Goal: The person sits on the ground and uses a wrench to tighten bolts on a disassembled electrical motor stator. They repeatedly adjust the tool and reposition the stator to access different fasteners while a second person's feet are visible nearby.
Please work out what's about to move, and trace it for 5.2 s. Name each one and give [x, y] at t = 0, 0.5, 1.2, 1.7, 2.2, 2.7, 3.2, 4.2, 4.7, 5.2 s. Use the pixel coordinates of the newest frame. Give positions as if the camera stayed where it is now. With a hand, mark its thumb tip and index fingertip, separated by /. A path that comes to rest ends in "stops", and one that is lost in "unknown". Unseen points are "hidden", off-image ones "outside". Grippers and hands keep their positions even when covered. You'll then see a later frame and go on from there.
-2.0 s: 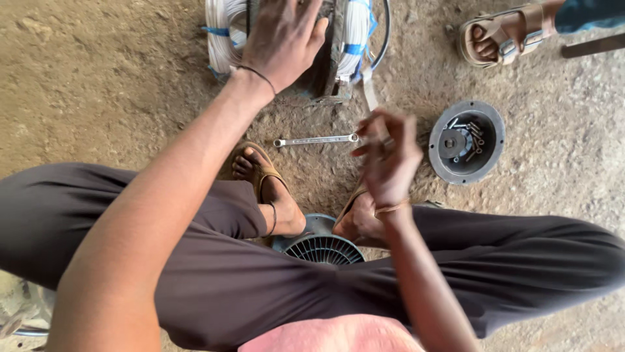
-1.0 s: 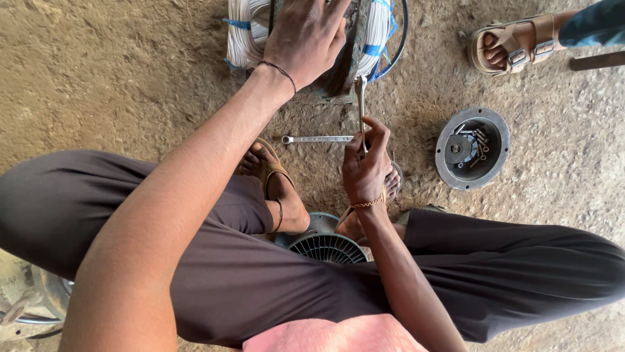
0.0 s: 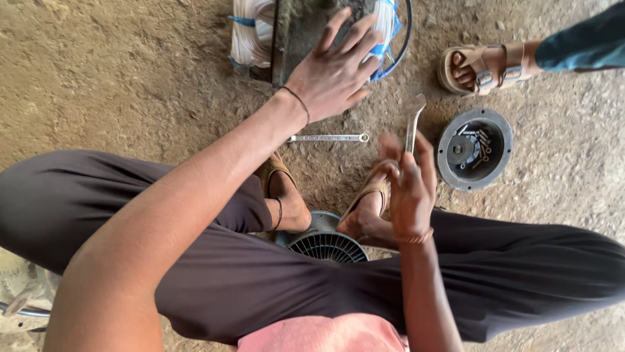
open-end wrench: [411, 135] [376, 92] [362, 109] [361, 108] [361, 106] [362, 105] [364, 114] [407, 101] [445, 12] [410, 7]
left hand: [361, 80]/[367, 50] [352, 93]/[369, 44] [355, 93]/[365, 64] [354, 74]/[370, 58] [351, 71]/[369, 63] [353, 70]/[370, 52] [362, 84]/[375, 64] outside outside outside
right hand: [403, 153]/[405, 129] [367, 86]/[359, 88] [386, 86]/[364, 88] [387, 83]/[363, 83] [386, 82]/[364, 83] [387, 81]/[365, 82] [373, 94]/[367, 85] [405, 90]/[404, 68] outside outside

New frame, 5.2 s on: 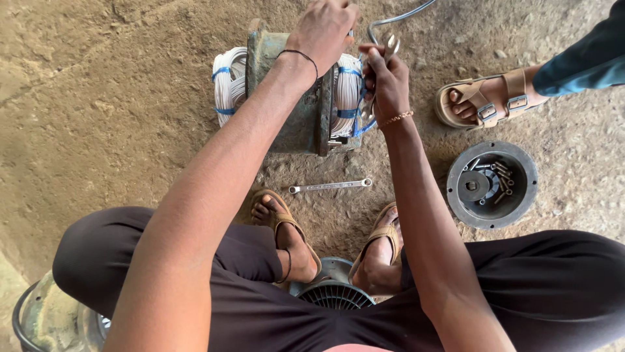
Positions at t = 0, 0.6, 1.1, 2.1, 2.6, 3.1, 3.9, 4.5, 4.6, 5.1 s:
open-end wrench: [383, 66] [386, 54] [387, 53] [392, 51] [392, 45] [387, 44] [372, 34] [412, 49] [415, 42] [372, 58]
left hand: [350, 39]/[348, 21] [348, 35]/[347, 18] [356, 40]/[349, 14] [347, 43]/[344, 23] [353, 45]/[350, 11] [344, 21]/[342, 13] [344, 44]/[326, 34] [341, 42]/[332, 34] [342, 43]/[333, 33] [347, 48]/[334, 32]
right hand: [373, 52]/[362, 49] [372, 35]/[365, 33] [371, 39]/[364, 38] [375, 36]/[372, 38] [371, 30]/[369, 33] [362, 32]/[365, 23] [364, 21]/[358, 45] [407, 28]/[391, 23] [420, 19]/[402, 20] [375, 52]/[372, 46]

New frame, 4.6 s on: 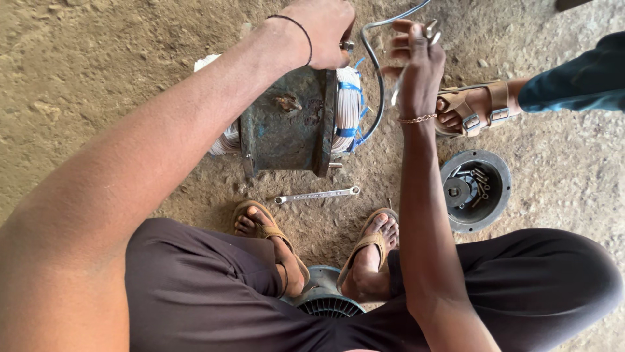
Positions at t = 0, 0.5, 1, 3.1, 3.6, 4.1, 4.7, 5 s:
open-end wrench: [415, 59] [383, 83] [385, 48] hidden [392, 11] [421, 47] [374, 78] [380, 80]
left hand: [340, 55]/[330, 43] [345, 60]/[331, 41] [341, 58]/[337, 37] [353, 35]/[355, 26] [345, 48]/[354, 22] [308, 27]/[291, 35] [298, 28]/[293, 29] [298, 26]/[294, 24]
right hand: [421, 36]/[403, 34] [388, 79]/[381, 68] [387, 38]/[377, 41] unknown

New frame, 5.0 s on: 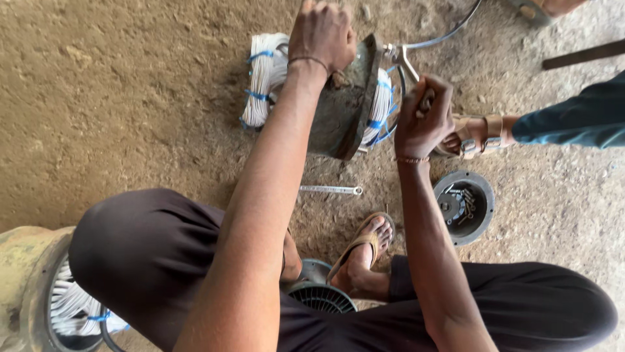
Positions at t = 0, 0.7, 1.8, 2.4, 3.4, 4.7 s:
open-end wrench: [414, 76] [414, 48] [456, 5] [400, 91] [408, 71] [441, 65]
right hand: [426, 78]/[424, 77] [442, 25]/[427, 31] outside/[462, 2] [396, 95]/[399, 85] [409, 56]/[404, 66] [464, 51]/[451, 63]

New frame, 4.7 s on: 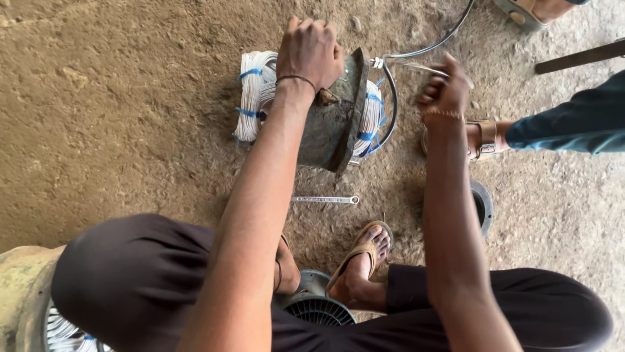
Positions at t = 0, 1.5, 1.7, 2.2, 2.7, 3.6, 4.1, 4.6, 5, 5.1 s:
open-end wrench: [430, 70] [380, 100] [379, 100] [387, 92] [402, 74] [409, 62] [401, 50] [430, 73] [385, 98] [384, 97]
left hand: [331, 40]/[325, 40] [331, 39]/[326, 38] [334, 41]/[326, 39] [335, 44]/[327, 40] [338, 45]/[330, 43] [361, 54]/[355, 50] [352, 50]/[346, 51] [351, 47]/[347, 48] [361, 49]/[350, 50] [361, 48]/[351, 48]
right hand: [452, 56]/[440, 68] [375, 105]/[388, 75] [374, 105]/[388, 79] [382, 95]/[377, 92] [395, 65]/[387, 90] [410, 42]/[398, 51] [401, 25]/[389, 49] [442, 59]/[421, 56] [388, 91]/[386, 75] [387, 89]/[387, 72]

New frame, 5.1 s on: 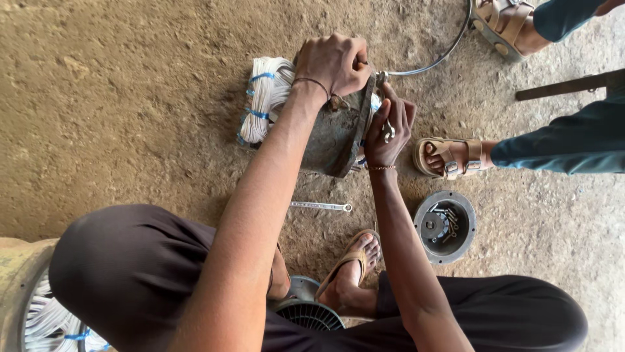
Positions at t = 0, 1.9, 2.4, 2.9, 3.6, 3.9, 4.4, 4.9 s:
open-end wrench: [385, 108] [413, 56] [401, 54] [390, 52] [392, 61] [411, 76] [403, 89] [422, 126]
left hand: [364, 62]/[355, 61] [366, 85]/[364, 76] [372, 88]/[367, 77] [373, 87]/[367, 77] [378, 86]/[371, 73] [373, 86]/[368, 77] stops
right hand: [388, 101]/[388, 85] [444, 13]/[425, 24] unknown

